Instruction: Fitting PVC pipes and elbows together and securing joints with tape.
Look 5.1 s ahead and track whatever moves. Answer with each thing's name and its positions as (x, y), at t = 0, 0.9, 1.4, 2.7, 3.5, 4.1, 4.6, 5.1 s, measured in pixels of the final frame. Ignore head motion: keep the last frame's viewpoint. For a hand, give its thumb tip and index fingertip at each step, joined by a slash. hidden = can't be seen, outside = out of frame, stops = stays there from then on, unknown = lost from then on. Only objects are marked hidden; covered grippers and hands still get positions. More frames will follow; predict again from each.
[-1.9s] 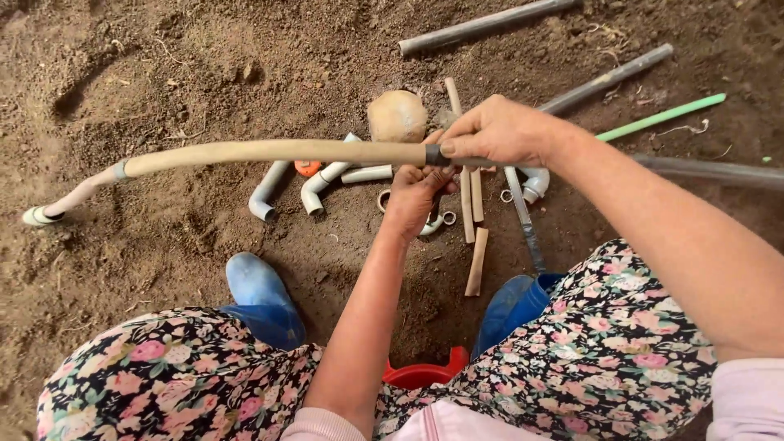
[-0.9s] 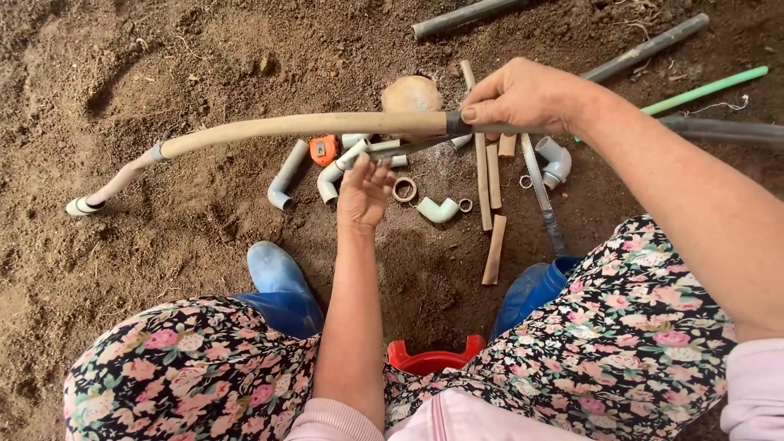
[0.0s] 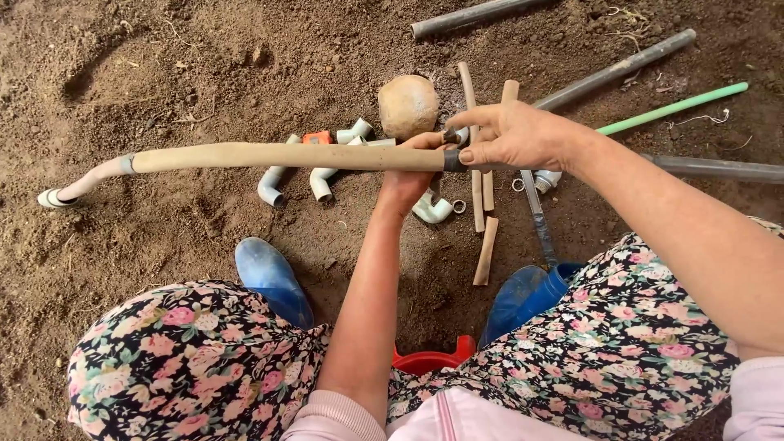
long tan hose and pipe assembly: (392, 158) (423, 132) (353, 152) (404, 167) (403, 146) (405, 152) (392, 147) (364, 142)
black rubber tape strip: (453, 149) (480, 141) (460, 158) (459, 173) (451, 162) (478, 155) (466, 165) (458, 151)
left hand: (456, 148)/(458, 141) (499, 171)/(490, 195) (482, 108)/(482, 139) (451, 169)/(462, 152) (448, 170)/(450, 172) (495, 159)/(489, 172) (482, 134)/(483, 148) (466, 122)/(473, 131)
right hand: (460, 157)/(451, 123) (483, 143)/(477, 139) (469, 168)/(464, 165) (462, 171)/(463, 168) (469, 167)/(462, 148) (478, 160)/(460, 152) (473, 169)/(464, 163) (468, 166)/(474, 143)

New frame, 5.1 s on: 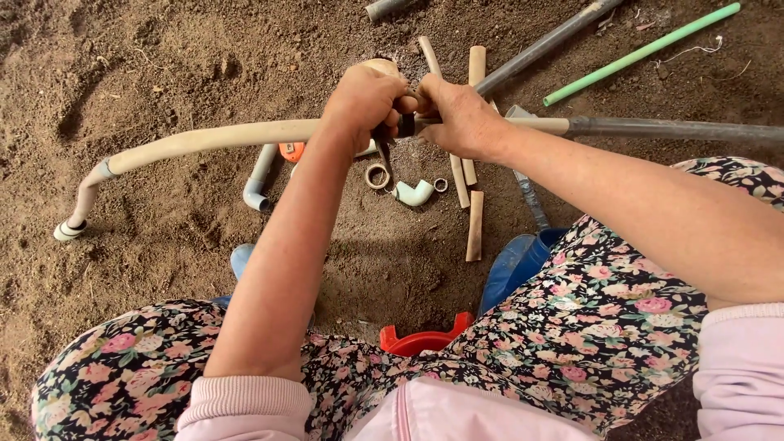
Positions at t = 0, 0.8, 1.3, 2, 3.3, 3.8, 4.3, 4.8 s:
long tan hose and pipe assembly: (309, 130) (355, 135) (352, 131) (363, 121) (508, 112) (524, 127) (506, 113) (342, 98)
black rubber tape strip: (404, 123) (409, 140) (407, 136) (423, 131) (411, 108) (415, 123) (417, 117) (401, 101)
left hand: (406, 89)/(414, 98) (399, 182)/(391, 169) (418, 153)/(418, 141) (441, 151)/(440, 164) (385, 119)/(408, 112) (405, 133)/(414, 140) (418, 134)/(413, 142) (418, 122)/(413, 135)
right hand: (424, 135)/(423, 111) (427, 148)/(407, 135) (422, 148)/(411, 129) (434, 127)/(426, 107) (444, 111)/(450, 112) (451, 127)/(452, 124) (447, 105)/(450, 104) (423, 105)/(411, 88)

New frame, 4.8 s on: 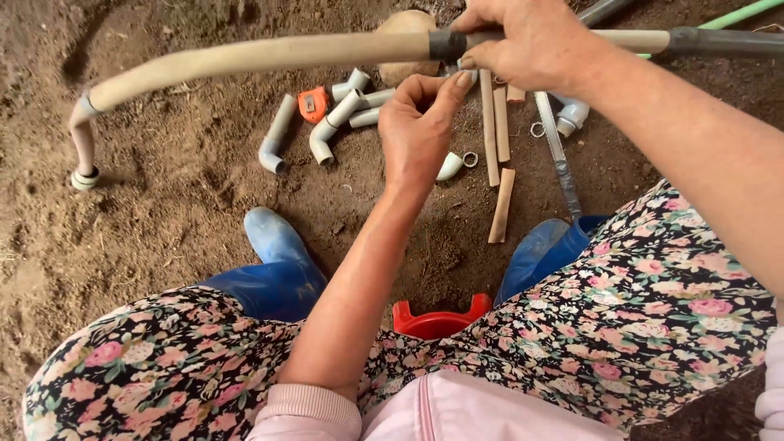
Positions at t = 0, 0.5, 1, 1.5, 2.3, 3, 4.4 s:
long tan hose and pipe assembly: (374, 48) (319, 62) (284, 71) (379, 46) (379, 42) (389, 23) (305, 97)
black rubber tape strip: (447, 51) (434, 63) (425, 49) (449, 52) (441, 59) (449, 56) (431, 62)
left hand: (464, 77)/(457, 94) outside/(439, 20) (412, 10)/(417, 3) (415, 86)/(412, 101) (433, 92)/(407, 70) (443, 113)/(440, 118) outside/(434, 6)
right hand: (467, 59)/(454, 38) (459, 83)/(454, 67) (458, 60)/(422, 23) (465, 73)/(439, 46) (467, 66)/(445, 49) (479, 49)/(459, 25) (454, 89)/(443, 73)

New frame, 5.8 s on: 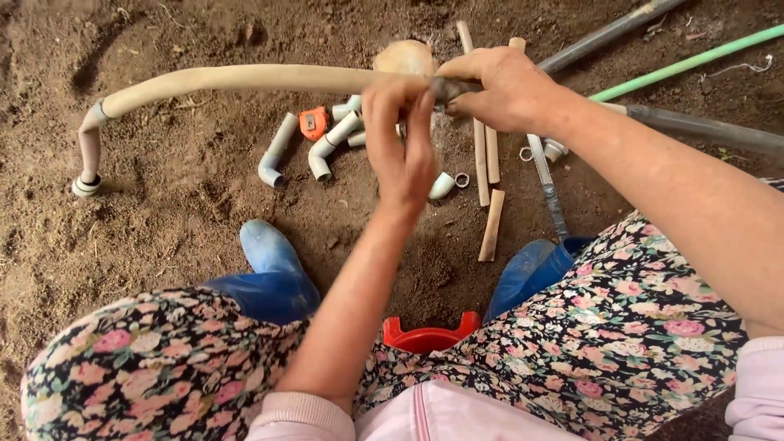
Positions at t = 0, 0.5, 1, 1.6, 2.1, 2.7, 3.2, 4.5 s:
long tan hose and pipe assembly: (355, 80) (379, 74) (375, 82) (385, 78) (384, 67) (349, 102) (288, 120) (387, 89)
black rubber tape strip: (441, 91) (447, 81) (441, 93) (445, 89) (445, 90) (449, 106) (419, 98) (450, 99)
left hand: (429, 96)/(435, 99) (408, 119)/(400, 99) (441, 120)/(430, 110) (431, 123)/(420, 105) (453, 131)/(449, 131) (457, 73)/(448, 105) (423, 47)/(410, 68) (446, 127)/(445, 123)
right hand: (451, 111)/(440, 95) (460, 103)/(441, 81) (458, 112)/(435, 90) (462, 104)/(443, 82) (460, 96)/(445, 73) (452, 122)/(440, 116) (440, 117)/(433, 104) (457, 119)/(443, 95)

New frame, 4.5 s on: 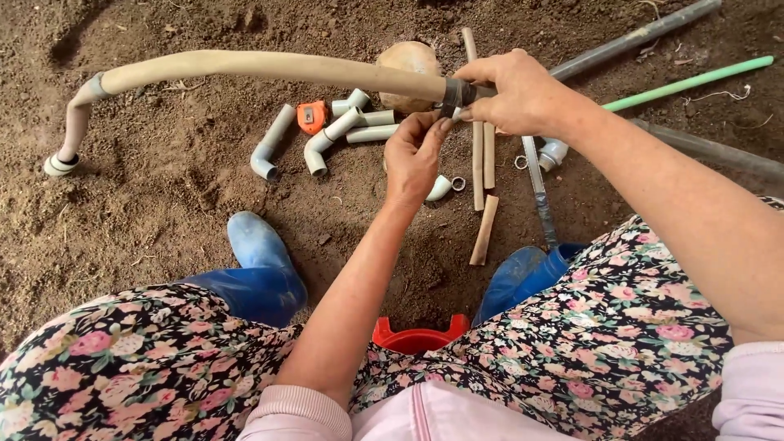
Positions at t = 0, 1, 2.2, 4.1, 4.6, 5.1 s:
long tan hose and pipe assembly: (392, 81) (384, 82) (339, 92) (204, 27) outside (611, 132)
black rubber tape strip: (454, 96) (442, 92) (428, 106) hidden outside (725, 98)
left hand: (449, 124)/(447, 120) (445, 110)/(444, 109) (403, 78)/(420, 83) outside outside (385, 172)/(384, 173)
right hand: (462, 117)/(449, 92) (462, 103)/(449, 91) (436, 132)/(440, 88) unknown

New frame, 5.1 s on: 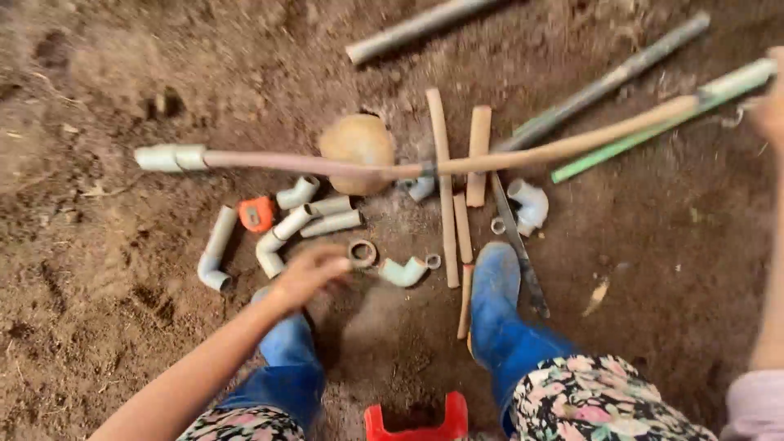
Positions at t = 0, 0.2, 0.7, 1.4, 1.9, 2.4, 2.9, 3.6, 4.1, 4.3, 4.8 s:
long tan hose and pipe assembly: (588, 140) (573, 176) (491, 200) (449, 172) (505, 164) (537, 151) (517, 154) stops
black rubber tape strip: (704, 97) (697, 102) (662, 125) hidden hidden (651, 79) (648, 77) (648, 77) hidden hidden hidden
long dark gray PVC pipe: (606, 85) (606, 85) (606, 85) (606, 85) (606, 85) (606, 85) (591, 130) (646, 129) (595, 133) stops
long green pipe: (637, 137) (637, 137) (637, 137) (637, 137) (637, 137) (637, 137) (637, 137) (637, 137) (637, 137) (612, 144) (622, 152)
left hand: (348, 264)/(348, 254) (285, 222)/(271, 203) (311, 188)/(304, 174) (273, 217)/(272, 197) (275, 213)/(271, 199) (250, 229)/(238, 205) (266, 234)/(265, 227) (273, 238)/(272, 232) (270, 241)/(269, 234) (270, 241)/(269, 233) (290, 361)/(298, 362)
right hand: (738, 99)/(765, 51) (634, 124)/(631, 95) (499, 209)/(495, 186) (423, 190)/(428, 178) (402, 199)/(412, 198) (519, 157)/(528, 139) (535, 145)/(550, 148) (607, 149)/(648, 136) (609, 148)/(626, 160) (595, 148)/(598, 160) (611, 170)/(621, 172)

